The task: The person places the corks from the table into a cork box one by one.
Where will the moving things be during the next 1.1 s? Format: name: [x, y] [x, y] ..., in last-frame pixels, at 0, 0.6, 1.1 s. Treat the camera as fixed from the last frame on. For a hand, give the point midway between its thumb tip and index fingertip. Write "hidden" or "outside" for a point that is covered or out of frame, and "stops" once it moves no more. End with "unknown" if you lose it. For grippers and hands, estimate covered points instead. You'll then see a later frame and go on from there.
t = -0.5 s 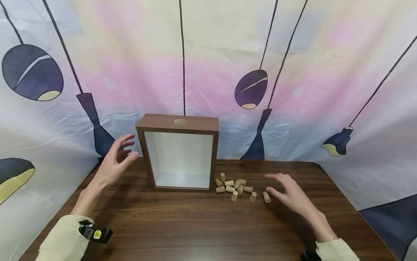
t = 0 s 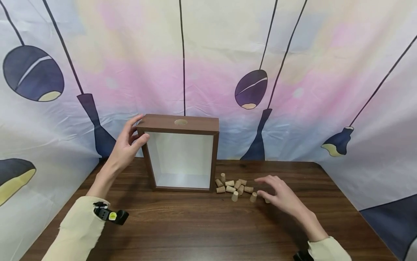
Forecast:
right hand: [251, 187] [249, 196] [250, 196]

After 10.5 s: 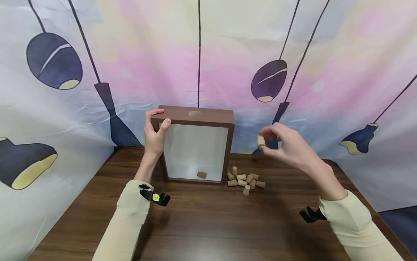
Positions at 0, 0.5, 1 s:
pale tapered cork: [261, 141] [242, 123] [220, 109]
right hand: [255, 142] [237, 125] [214, 110]

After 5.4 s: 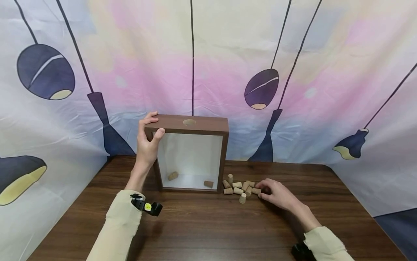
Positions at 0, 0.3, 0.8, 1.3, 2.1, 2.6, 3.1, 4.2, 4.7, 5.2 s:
brown tapered cork: [257, 191] [258, 189] [258, 175] [252, 161] [244, 139] [231, 124] [204, 118] [194, 185] stops
right hand: [253, 191] [253, 190] [254, 177] [248, 163] [239, 140] [227, 126] [201, 118] [191, 119] [217, 122] [235, 135]

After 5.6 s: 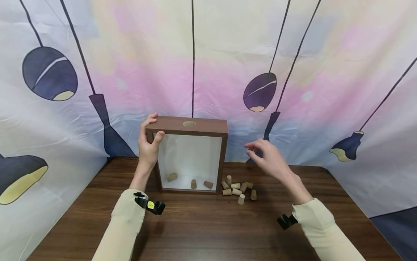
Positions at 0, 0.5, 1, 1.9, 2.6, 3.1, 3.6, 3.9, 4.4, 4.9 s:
brown tapered cork: [253, 194] [253, 194] [253, 194] [254, 195] [255, 185] [251, 168] [248, 148] [244, 138] [228, 126] [204, 121]
right hand: [240, 150] [243, 168] [248, 180] [248, 194] [250, 185] [246, 168] [242, 147] [239, 137] [223, 123] [198, 118]

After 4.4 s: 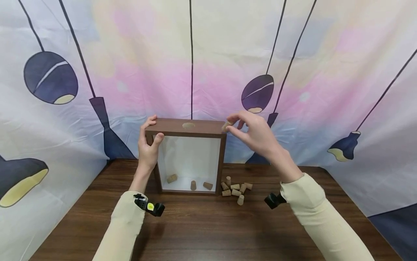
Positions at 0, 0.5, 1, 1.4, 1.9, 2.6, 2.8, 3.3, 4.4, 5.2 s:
brown tapered cork: [226, 127] [203, 122] [187, 126] [187, 125] [182, 185] stops
right hand: [222, 125] [197, 119] [182, 122] [178, 123] [191, 124] [223, 133] [229, 141] [234, 161] [235, 198] [235, 198]

